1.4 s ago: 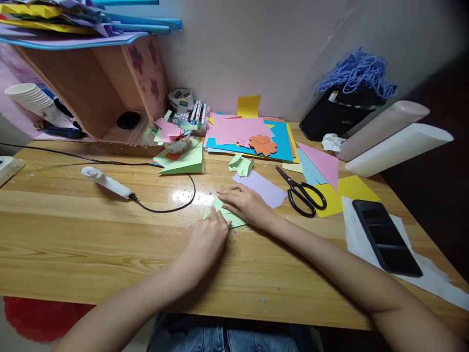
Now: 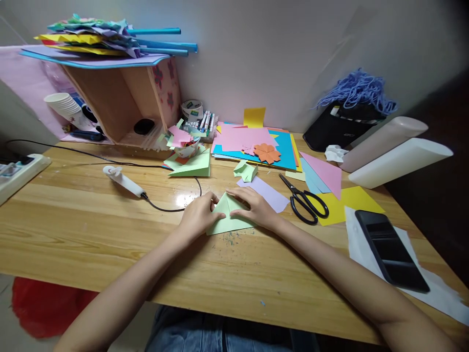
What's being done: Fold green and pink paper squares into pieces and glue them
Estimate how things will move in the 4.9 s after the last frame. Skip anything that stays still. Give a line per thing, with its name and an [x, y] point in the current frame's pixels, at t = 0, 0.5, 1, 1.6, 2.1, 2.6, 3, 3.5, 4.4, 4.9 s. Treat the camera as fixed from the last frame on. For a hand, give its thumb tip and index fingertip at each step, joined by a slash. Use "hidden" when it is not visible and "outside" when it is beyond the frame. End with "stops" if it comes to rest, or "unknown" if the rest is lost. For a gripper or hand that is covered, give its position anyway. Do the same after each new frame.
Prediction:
light green origami paper sheet: [228, 215] [232, 197] stops
left hand: [224, 215]/[218, 205] [221, 203]/[224, 204] [226, 208]/[222, 212] [224, 203]/[221, 209] [223, 201]/[216, 205] [221, 200]/[213, 206] [221, 200]/[212, 204] [226, 208]/[219, 206] [226, 202]/[215, 209] [225, 203]/[220, 199]
right hand: [231, 215]/[226, 191] [243, 203]/[238, 205] [236, 211]/[237, 212] [236, 202]/[246, 205] [235, 198]/[243, 203] [236, 198]/[241, 201] [236, 198]/[240, 203] [237, 201]/[242, 204] stops

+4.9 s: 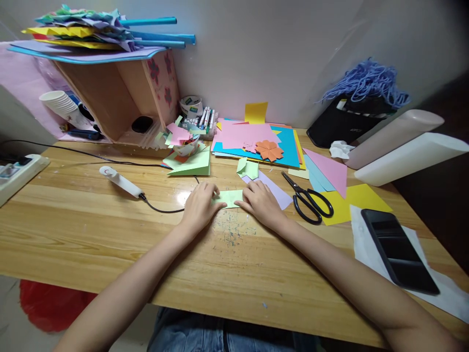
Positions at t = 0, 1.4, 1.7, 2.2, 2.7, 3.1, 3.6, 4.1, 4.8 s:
light green origami paper sheet: [230, 198] [232, 199] [234, 199] [231, 211] [234, 216] [237, 220] [237, 217] [233, 215] [229, 221]
left hand: [226, 203]/[220, 198] [218, 205]/[233, 200] [231, 209]/[234, 202] [229, 198]/[228, 209] [234, 205]/[235, 210] [237, 207]/[236, 214] [237, 209]/[237, 210] stops
right hand: [236, 202]/[243, 201] [246, 208]/[245, 209] [246, 203]/[245, 206] [244, 203]/[236, 198] [241, 204]/[243, 210] [238, 205]/[239, 208] [240, 199]/[238, 205] [237, 207]/[242, 207] [235, 212]/[240, 213]

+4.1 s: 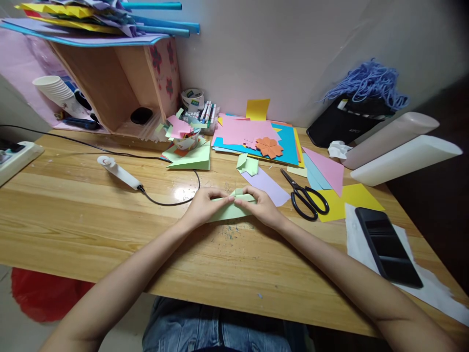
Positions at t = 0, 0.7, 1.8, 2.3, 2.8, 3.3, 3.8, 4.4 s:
light green origami paper sheet: [232, 209] [228, 215] [226, 217] [226, 218] [228, 217] [231, 205] [233, 209] [235, 212]
left hand: [234, 198]/[233, 204] [235, 201]/[232, 203] [233, 201]/[230, 203] [234, 200]/[231, 204] [233, 196]/[231, 202] [223, 201]/[232, 194] [227, 197]/[229, 199] [232, 196]/[228, 202]
right hand: [236, 201]/[241, 201] [234, 206]/[239, 207] [236, 200]/[239, 207] [234, 206]/[235, 207] [234, 207]/[236, 207] [238, 198]/[234, 191] [236, 202]/[234, 197] [235, 201]/[236, 204]

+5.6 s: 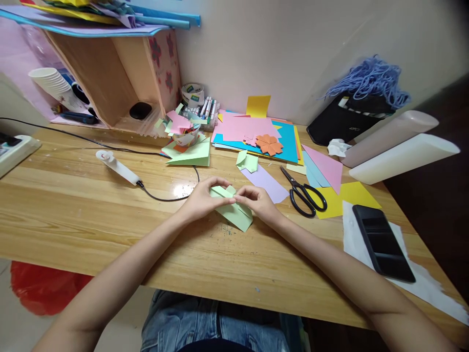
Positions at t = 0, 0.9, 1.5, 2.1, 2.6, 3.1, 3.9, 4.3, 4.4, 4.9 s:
light green origami paper sheet: [233, 208] [233, 216] [233, 214] [233, 213] [233, 212] [230, 199] [229, 209] [230, 213] [231, 214] [232, 217]
left hand: [234, 198]/[230, 187] [232, 204]/[235, 191] [230, 202]/[235, 192] [229, 201]/[232, 190] [226, 202]/[230, 189] [225, 192]/[222, 186] [231, 199]/[227, 201] [233, 202]/[229, 204] [233, 203]/[229, 205] [233, 208]/[232, 208]
right hand: [234, 198]/[237, 203] [237, 200]/[235, 202] [236, 201]/[236, 195] [234, 201]/[235, 191] [235, 197]/[235, 194] [237, 193]/[236, 195] [241, 193]/[237, 202] [239, 205]/[236, 204] [239, 206]/[236, 204] [238, 209]/[238, 210]

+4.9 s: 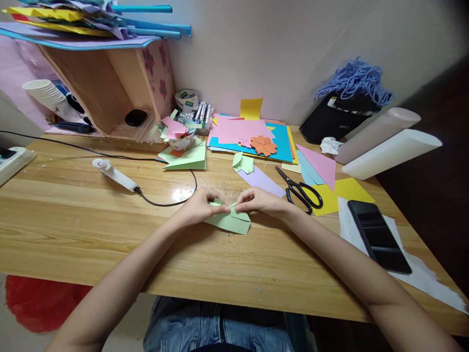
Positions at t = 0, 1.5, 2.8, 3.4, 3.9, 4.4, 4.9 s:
light green origami paper sheet: [230, 219] [227, 219] [226, 218] [229, 209] [231, 206] [231, 208] [231, 215]
left hand: [230, 210]/[230, 210] [228, 205]/[226, 208] [230, 207]/[227, 208] [226, 201]/[223, 189] [225, 194]/[226, 196] [225, 192]/[224, 202] [226, 204]/[222, 206]
right hand: [236, 210]/[236, 212] [232, 205]/[234, 207] [231, 201]/[233, 205] [232, 195]/[235, 203] [232, 195]/[232, 197] [232, 199]/[233, 200] [229, 205]/[231, 207]

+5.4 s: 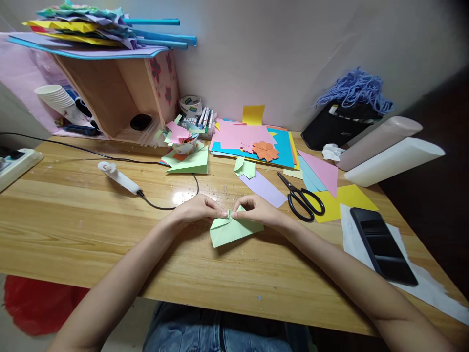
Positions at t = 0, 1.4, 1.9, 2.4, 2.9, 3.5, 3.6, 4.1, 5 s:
light green origami paper sheet: [233, 228] [234, 212] [236, 218] [237, 221] [228, 198] [235, 220] [235, 223] [234, 219] [227, 213]
left hand: [229, 216]/[227, 219] [231, 203]/[230, 204] [231, 205]/[231, 210] [236, 210]/[234, 218] [221, 188]/[220, 193] [233, 202]/[232, 210] [233, 202]/[232, 209] [230, 198]/[231, 200] [230, 201]/[227, 194]
right hand: [233, 216]/[234, 219] [234, 203]/[234, 202] [235, 203]/[237, 207] [234, 207]/[234, 212] [243, 187]/[240, 191] [235, 200]/[233, 197] [236, 202]/[233, 200] [240, 203]/[227, 198] [235, 198]/[235, 203]

